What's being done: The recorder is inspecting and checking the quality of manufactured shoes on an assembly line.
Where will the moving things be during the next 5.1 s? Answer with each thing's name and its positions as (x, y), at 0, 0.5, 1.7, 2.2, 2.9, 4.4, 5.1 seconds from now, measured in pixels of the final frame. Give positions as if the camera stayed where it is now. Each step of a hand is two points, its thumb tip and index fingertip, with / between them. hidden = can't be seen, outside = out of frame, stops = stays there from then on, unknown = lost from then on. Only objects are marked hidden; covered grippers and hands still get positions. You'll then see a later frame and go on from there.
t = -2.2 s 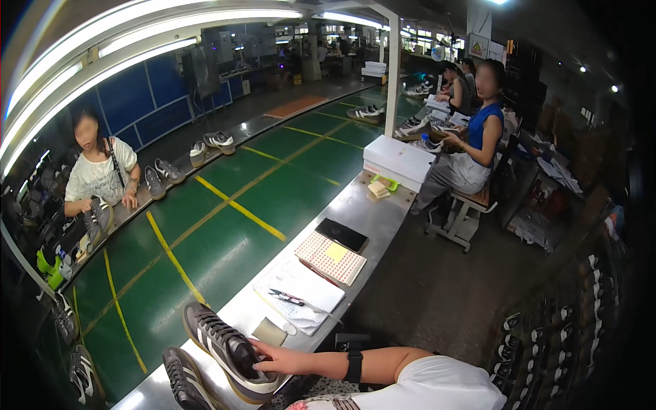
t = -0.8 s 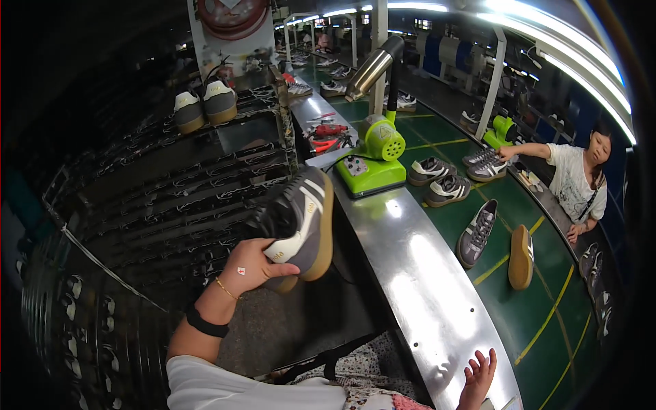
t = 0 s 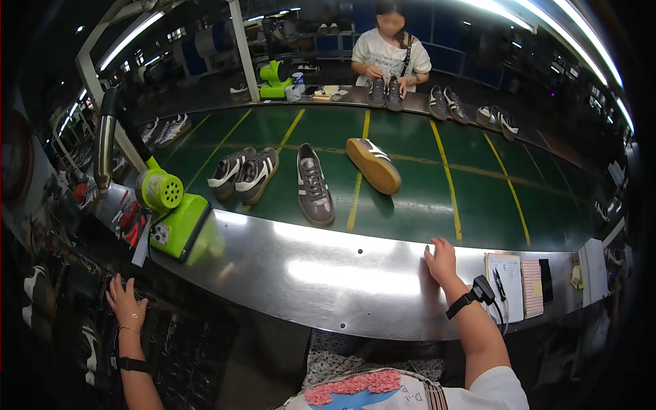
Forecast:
gray sneaker with white stripes: (373, 166) (373, 166) (347, 188) (351, 176) (336, 268) (110, 305) (110, 305)
gray sneaker with white stripes: (314, 184) (314, 184) (321, 204) (345, 221) (292, 274) (104, 335) (104, 335)
gray sneaker with white stripes: (232, 172) (232, 172) (232, 172) (232, 172) (232, 172) (232, 172) (265, 176)
gray sneaker with white stripes: (257, 174) (257, 174) (257, 174) (257, 174) (257, 174) (257, 174) (291, 182)
left hand: (144, 305)/(129, 282) (368, 193)/(391, 177) (335, 162)/(325, 167) (340, 206)/(345, 199) (343, 323)/(329, 299) (186, 273)/(176, 256) (289, 206)/(274, 197)
right hand: (426, 254)/(432, 242) (416, 252)/(426, 240) (415, 257)/(425, 249) (417, 250)/(426, 245) (416, 240)/(425, 238) (424, 245)/(432, 245) (420, 252)/(430, 252)

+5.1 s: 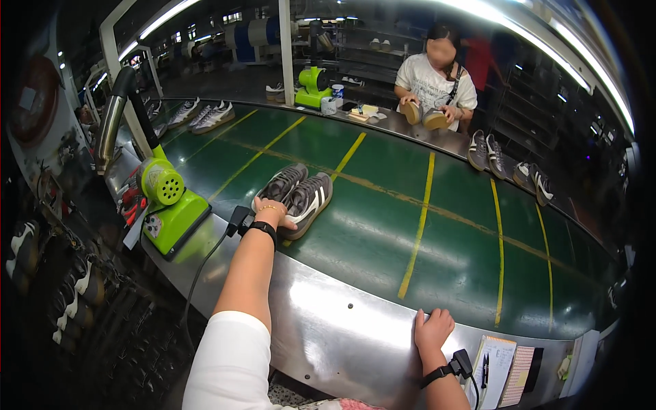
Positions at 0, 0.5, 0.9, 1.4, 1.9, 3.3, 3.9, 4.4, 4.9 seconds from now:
gray sneaker with white stripes: (280, 191) (332, 314) (348, 360) (339, 350) (337, 363) (356, 354) (357, 351) (353, 351) (348, 338)
gray sneaker with white stripes: (306, 204) (376, 342) (385, 359) (394, 371) (395, 381) (413, 378) (418, 378) (421, 380) outside
left hand: (297, 231)/(285, 216) (356, 367)/(336, 341) (332, 376)/(333, 363) (316, 368)/(326, 344) (319, 388)/(332, 370) (327, 399)/(327, 353) (318, 390)/(328, 368) (315, 388)/(330, 371) (369, 376)/(381, 335)
right hand: (421, 314)/(431, 316) (421, 310)/(427, 307) (406, 356)/(408, 348) (391, 392)/(400, 367) (386, 400)/(381, 384) outside/(425, 374) outside/(424, 391) outside/(424, 394) outside/(393, 403)

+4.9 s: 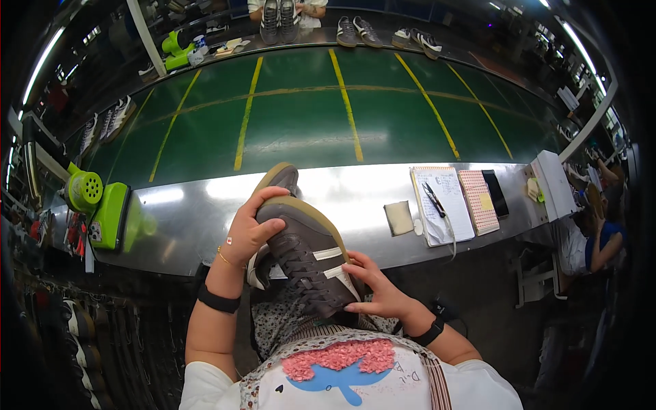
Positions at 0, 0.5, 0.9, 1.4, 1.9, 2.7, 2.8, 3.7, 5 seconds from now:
gray sneaker with white stripes: (310, 258) (311, 263) (306, 260) (306, 256) (305, 255) (306, 255) (306, 255) (306, 257) (343, 230)
small white cleaning pad: (418, 227) (419, 227) (335, 200) (277, 204) (280, 206) (282, 208) (288, 208) (274, 203) (404, 223)
left hand: (284, 227)/(284, 190) (294, 228)/(294, 197) (292, 230)/(293, 201) (296, 230)/(295, 202) (295, 233)/(297, 205) (295, 232)/(296, 204) (296, 233)/(297, 205) (297, 229)/(298, 204) (230, 212)/(230, 198)
right hand: (354, 297)/(349, 261) (422, 230)/(420, 218) (342, 202)/(342, 198) (288, 209)/(294, 203) (290, 214)/(295, 209) (295, 217)/(293, 209) (300, 216)/(298, 208) (286, 209)/(290, 207) (371, 229)/(357, 223)

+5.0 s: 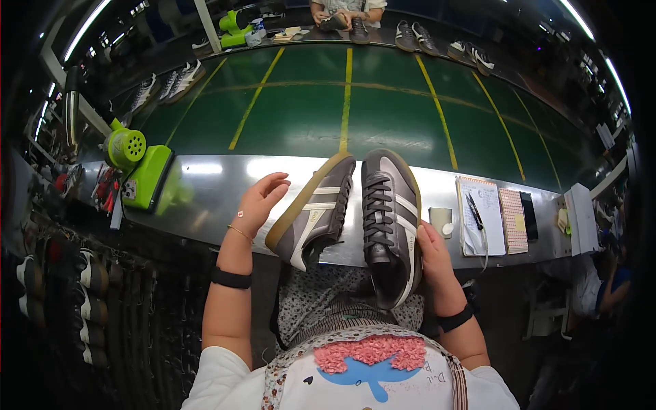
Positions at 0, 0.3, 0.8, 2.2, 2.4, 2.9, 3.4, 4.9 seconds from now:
gray sneaker with white stripes: (313, 212) (316, 211) (318, 215) (317, 215) (311, 205) (337, 201) (339, 201) (317, 194)
gray sneaker with white stripes: (391, 225) (377, 216) (381, 219) (382, 215) (402, 207) (390, 205) (389, 204) (344, 213)
left hand: (285, 188)/(286, 175) (298, 210)/(304, 204) (296, 215)/(307, 211) (300, 209)/(310, 205) (290, 203)/(317, 199) (318, 205)/(344, 198) (311, 203)/(340, 196) (286, 197)/(313, 194)
right hand: (418, 228)/(405, 220) (390, 221)/(394, 205) (404, 223)/(397, 223) (407, 213)/(399, 207) (419, 207)/(399, 203) (403, 204)/(384, 197) (402, 202)/(383, 197) (394, 211)/(385, 212)

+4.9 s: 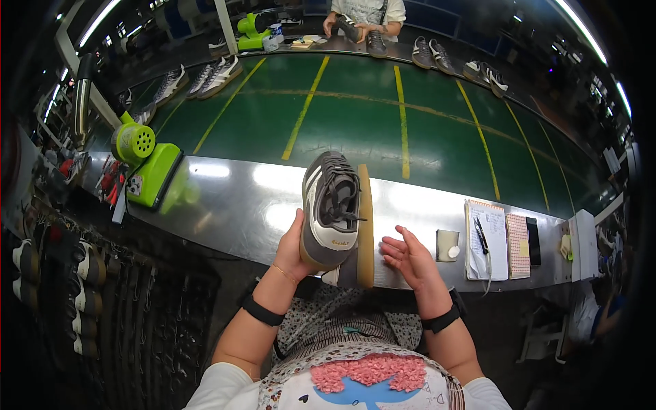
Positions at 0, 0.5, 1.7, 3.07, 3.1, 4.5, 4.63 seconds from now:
gray sneaker with white stripes: (330, 209) (301, 207) (299, 214) stops
gray sneaker with white stripes: (356, 231) (379, 222) hidden (419, 200) (420, 200) stops
left hand: (298, 210)/(326, 209) (280, 216)/(296, 215) (272, 221)/(273, 220) stops

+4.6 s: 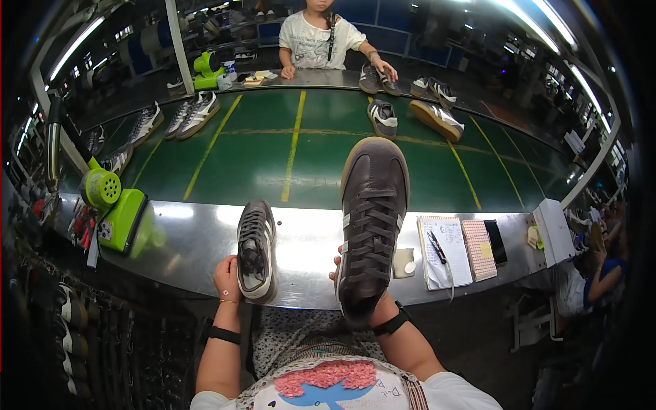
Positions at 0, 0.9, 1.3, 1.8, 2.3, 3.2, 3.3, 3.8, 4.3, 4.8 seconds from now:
gray sneaker with white stripes: (370, 228) (359, 214) (356, 215) (314, 249) (314, 249) (324, 254) (323, 253) (326, 245) stops
left hand: (233, 259)/(234, 258) (233, 259)/(235, 258) (233, 261)/(235, 259) (241, 260)/(243, 257) (241, 264)/(238, 258) (308, 316)/(294, 281) (310, 322)/(295, 283) (317, 321)/(294, 280) stops
right hand: (378, 250)/(351, 244) (379, 226)/(354, 215) (381, 225)/(351, 217) (354, 252)/(351, 246) (337, 283)/(338, 281) (334, 285)/(344, 265) (329, 294)/(343, 265) (324, 299)/(345, 253) unknown

